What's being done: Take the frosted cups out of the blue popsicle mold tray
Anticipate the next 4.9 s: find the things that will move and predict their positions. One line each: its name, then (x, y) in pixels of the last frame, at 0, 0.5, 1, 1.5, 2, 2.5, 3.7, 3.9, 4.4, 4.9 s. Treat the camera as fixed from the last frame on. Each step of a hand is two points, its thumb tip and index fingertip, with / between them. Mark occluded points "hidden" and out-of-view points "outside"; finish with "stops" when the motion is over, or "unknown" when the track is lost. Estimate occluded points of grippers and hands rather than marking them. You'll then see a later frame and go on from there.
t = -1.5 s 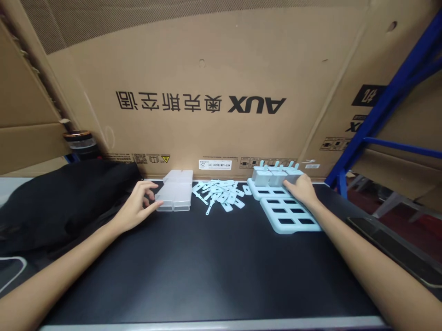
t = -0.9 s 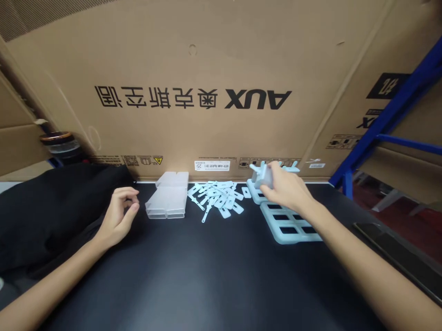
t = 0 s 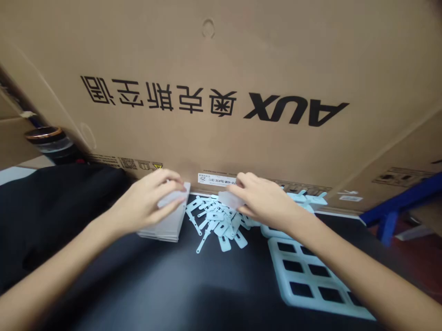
frosted plastic cup: (229, 199) (182, 188) stops
frosted plastic cup: (296, 216) (296, 216) (296, 216) (296, 216) (298, 216) (300, 216) (314, 214) (296, 221) (257, 229) (251, 233)
light blue popsicle lid with stick: (292, 207) (302, 207) (302, 207) (302, 207) (302, 207) (303, 208) (329, 207) (293, 207) (251, 223) hidden
left hand: (176, 202)/(180, 195) (161, 183)/(161, 181) (162, 187)/(160, 187) (161, 186)/(161, 186) (159, 185)/(161, 187) (160, 186)/(161, 187) (159, 185)/(161, 185) stops
right hand: (239, 203)/(235, 197) (195, 186)/(185, 184) (190, 192)/(181, 183) (179, 194)/(185, 190) (240, 183)/(238, 177) (289, 221)/(304, 220) (303, 215)/(314, 216) (288, 223)/(292, 217) (253, 232)/(260, 227) (245, 240)/(246, 220)

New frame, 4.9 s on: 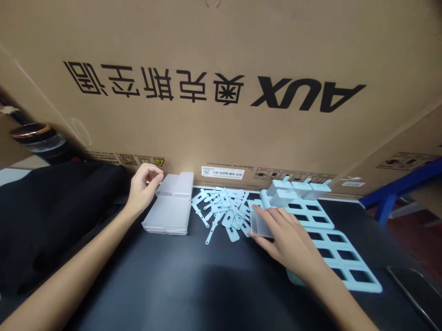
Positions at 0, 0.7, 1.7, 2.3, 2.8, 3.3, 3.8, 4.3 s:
frosted plastic cup: (260, 222) (170, 183) stops
frosted plastic cup: (282, 200) (282, 200) (283, 201) (275, 206) (262, 213) (241, 199) (244, 195) (244, 190)
light blue popsicle lid with stick: (286, 192) (286, 192) (286, 193) (269, 199) (254, 212) hidden hidden hidden
left hand: (165, 178)/(164, 177) (163, 220)/(174, 207) (167, 213)/(172, 208) (235, 279)/(236, 275) (230, 272)/(232, 266) (232, 270)/(233, 264) (231, 270)/(233, 264) (232, 269)/(236, 260)
right hand: (254, 229)/(254, 210) (260, 245)/(266, 224) (274, 200)/(283, 201) (273, 212)/(278, 197) (254, 218)/(264, 207) (240, 210)/(240, 196) (243, 208)/(245, 197) (249, 197)/(245, 192)

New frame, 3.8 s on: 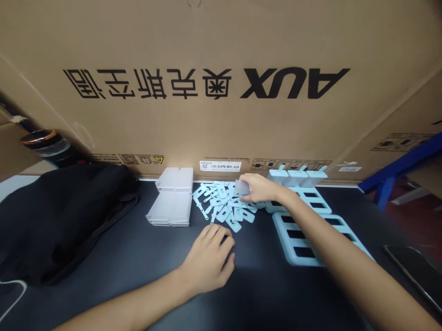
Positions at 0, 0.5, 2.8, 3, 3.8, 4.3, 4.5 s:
frosted plastic cup: (242, 187) (243, 182) (180, 203) stops
frosted plastic cup: (314, 181) (314, 181) hidden (322, 178) (268, 200) (250, 237) (233, 292)
light blue popsicle lid with stick: (317, 174) (317, 174) hidden (321, 168) (258, 199) hidden hidden
left hand: (231, 255)/(233, 249) (232, 253)/(235, 245) (239, 250)/(235, 250) (238, 253)/(234, 253) (236, 253)/(233, 252) (236, 260)/(239, 241) (213, 287)/(228, 275)
right hand: (242, 198)/(243, 189) (247, 188)/(242, 183) unknown

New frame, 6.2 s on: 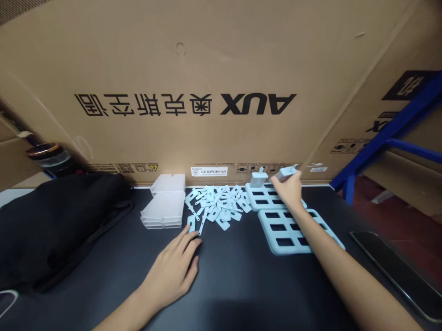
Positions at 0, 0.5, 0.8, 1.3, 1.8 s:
frosted plastic cup: (284, 176) (254, 192) (251, 192) (215, 202) (171, 179)
light blue popsicle lid with stick: (288, 170) (247, 192) hidden hidden hidden
left hand: (195, 257)/(202, 242) (197, 253)/(205, 241) (197, 253)/(204, 243) (184, 208)/(188, 200) (159, 184)/(160, 171)
right hand: (274, 177)/(287, 172) (247, 199)/(255, 193) (246, 201)/(254, 192) (220, 203)/(214, 196) (188, 178)/(175, 176)

